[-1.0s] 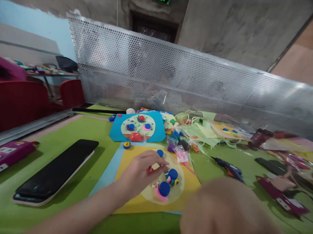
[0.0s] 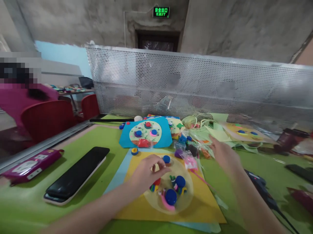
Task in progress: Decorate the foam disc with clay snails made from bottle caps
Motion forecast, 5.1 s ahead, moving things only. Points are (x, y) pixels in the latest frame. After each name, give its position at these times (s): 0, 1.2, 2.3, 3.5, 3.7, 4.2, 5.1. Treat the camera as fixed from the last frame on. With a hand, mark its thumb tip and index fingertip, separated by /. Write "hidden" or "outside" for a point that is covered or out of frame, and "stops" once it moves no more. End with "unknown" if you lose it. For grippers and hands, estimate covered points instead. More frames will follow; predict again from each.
left hand: (167, 166)/(164, 170) (179, 170)/(181, 179) (185, 190)/(182, 180) (185, 190)/(186, 187) (183, 186)/(187, 181) (177, 166)/(179, 181) (170, 162)/(173, 174)
right hand: (210, 144)/(208, 146) (171, 175)/(168, 157) (174, 175)/(169, 164) (174, 178)/(168, 163) (175, 178)/(170, 160) (168, 188)/(166, 164) (172, 176)/(171, 171)

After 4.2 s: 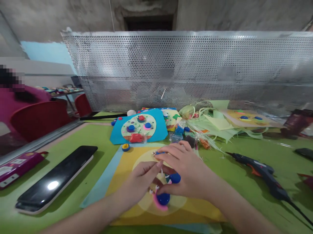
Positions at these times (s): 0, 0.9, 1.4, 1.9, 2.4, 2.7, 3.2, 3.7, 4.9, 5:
small white clay piece: hidden (163, 168) (167, 168) (168, 168) (170, 170) (171, 172) (167, 170) hidden (153, 185) (154, 188)
left hand: (167, 161)/(170, 178) (156, 158)/(162, 171) (154, 184)/(163, 157) (152, 180)/(159, 157) (153, 181)/(159, 153) (155, 182)/(162, 153) (163, 186)/(155, 148) (159, 177)/(164, 166) (154, 185)/(157, 161) (155, 189)/(160, 167)
right hand: (156, 188)/(155, 160) (159, 174)/(158, 168) (160, 176)/(161, 180) (163, 176)/(163, 181) (163, 177)/(162, 179) (163, 179)/(160, 175) (163, 173)/(159, 179) (162, 171)/(159, 184) (174, 147)/(167, 151) (173, 148)/(167, 152)

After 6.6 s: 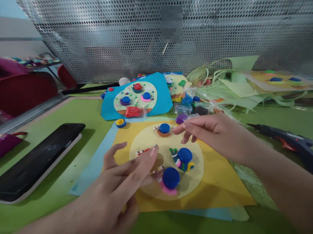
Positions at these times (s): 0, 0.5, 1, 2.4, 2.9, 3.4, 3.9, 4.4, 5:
blue bottle cap with yellow clay: (121, 123) (121, 123) (121, 123) (118, 123) (139, 113) (148, 119) (137, 118) (115, 122) (106, 121)
clear bag of white clay: (195, 122) (195, 122) (195, 122) (195, 122) (195, 122) (195, 122) (195, 122) (194, 125) (173, 136)
left hand: (130, 187)/(157, 154) (128, 183)/(162, 160) (128, 182)/(163, 161) (123, 119)/(124, 120) (139, 117)/(140, 109) (150, 125)/(149, 114) (138, 122)/(137, 114) (118, 123)/(115, 121) (161, 138)/(163, 139)
right hand: (182, 125)/(174, 137) (182, 125)/(176, 135) (187, 121)/(178, 129) (217, 90)/(217, 121) (206, 104)/(206, 137) (235, 104)/(215, 199) (241, 103)/(215, 193) (191, 127)/(197, 124) (183, 132)/(177, 140)

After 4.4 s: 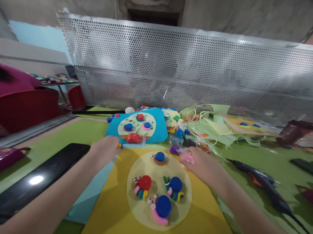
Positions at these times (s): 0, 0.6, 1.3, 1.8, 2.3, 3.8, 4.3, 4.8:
clear bag of white clay: (186, 156) (169, 165) (151, 141) (146, 142) (148, 141) (151, 145) (152, 144) (151, 147)
clear bag of orange clay: (205, 148) (205, 148) hidden hidden hidden (195, 143) (183, 148) (183, 148)
left hand: (121, 147)/(118, 145) (160, 165)/(161, 167) (143, 143)/(139, 151) (140, 143)/(138, 148) (139, 143)/(137, 147) (148, 154)/(144, 148) (142, 146)/(143, 146) (145, 151)/(147, 150)
right hand: (184, 158)/(188, 156) (177, 162)/(172, 168) (188, 147)/(186, 140) (192, 147)/(188, 139) (200, 147)/(192, 142) (196, 137)/(192, 136) (193, 141)/(186, 137) (191, 138)/(190, 134)

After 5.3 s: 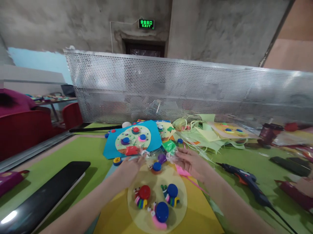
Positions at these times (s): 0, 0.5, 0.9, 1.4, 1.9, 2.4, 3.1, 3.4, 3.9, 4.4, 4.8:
clear bag of green clay: (169, 147) (171, 151) (160, 148) (154, 157) (159, 169) (162, 170) (163, 165) (170, 170) stops
left hand: (129, 171)/(147, 157) (131, 164)/(145, 155) (134, 168)/(148, 153) (156, 170)/(154, 175) (158, 181)/(153, 191) (165, 181)/(152, 188) (154, 171)/(146, 179) (150, 165)/(144, 173) (152, 167)/(156, 155) unknown
right hand: (173, 153)/(175, 150) (176, 154)/(178, 151) (166, 148)/(169, 146) (157, 160)/(162, 159) (159, 175)/(163, 182) (160, 176)/(163, 182) (164, 177)/(166, 159) (164, 179)/(163, 171) (165, 175)/(164, 172) (164, 176)/(166, 175) (162, 178)/(165, 176)

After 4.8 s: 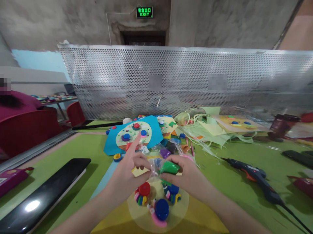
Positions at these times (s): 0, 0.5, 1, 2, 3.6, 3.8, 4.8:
clear bag of green clay: (169, 168) (178, 152) (183, 155) (181, 158) stops
small green clay piece: hidden (152, 157) (149, 152) hidden hidden hidden hidden
left hand: (152, 169)/(144, 136) (149, 156)/(142, 139) (150, 154)/(152, 149) (157, 171)/(161, 171) (150, 160)/(147, 162) (148, 161)/(150, 162) (173, 207)/(169, 194)
right hand: (161, 176)/(165, 173) (174, 154)/(176, 150) (180, 155)/(181, 150) (155, 187)/(154, 164) unknown

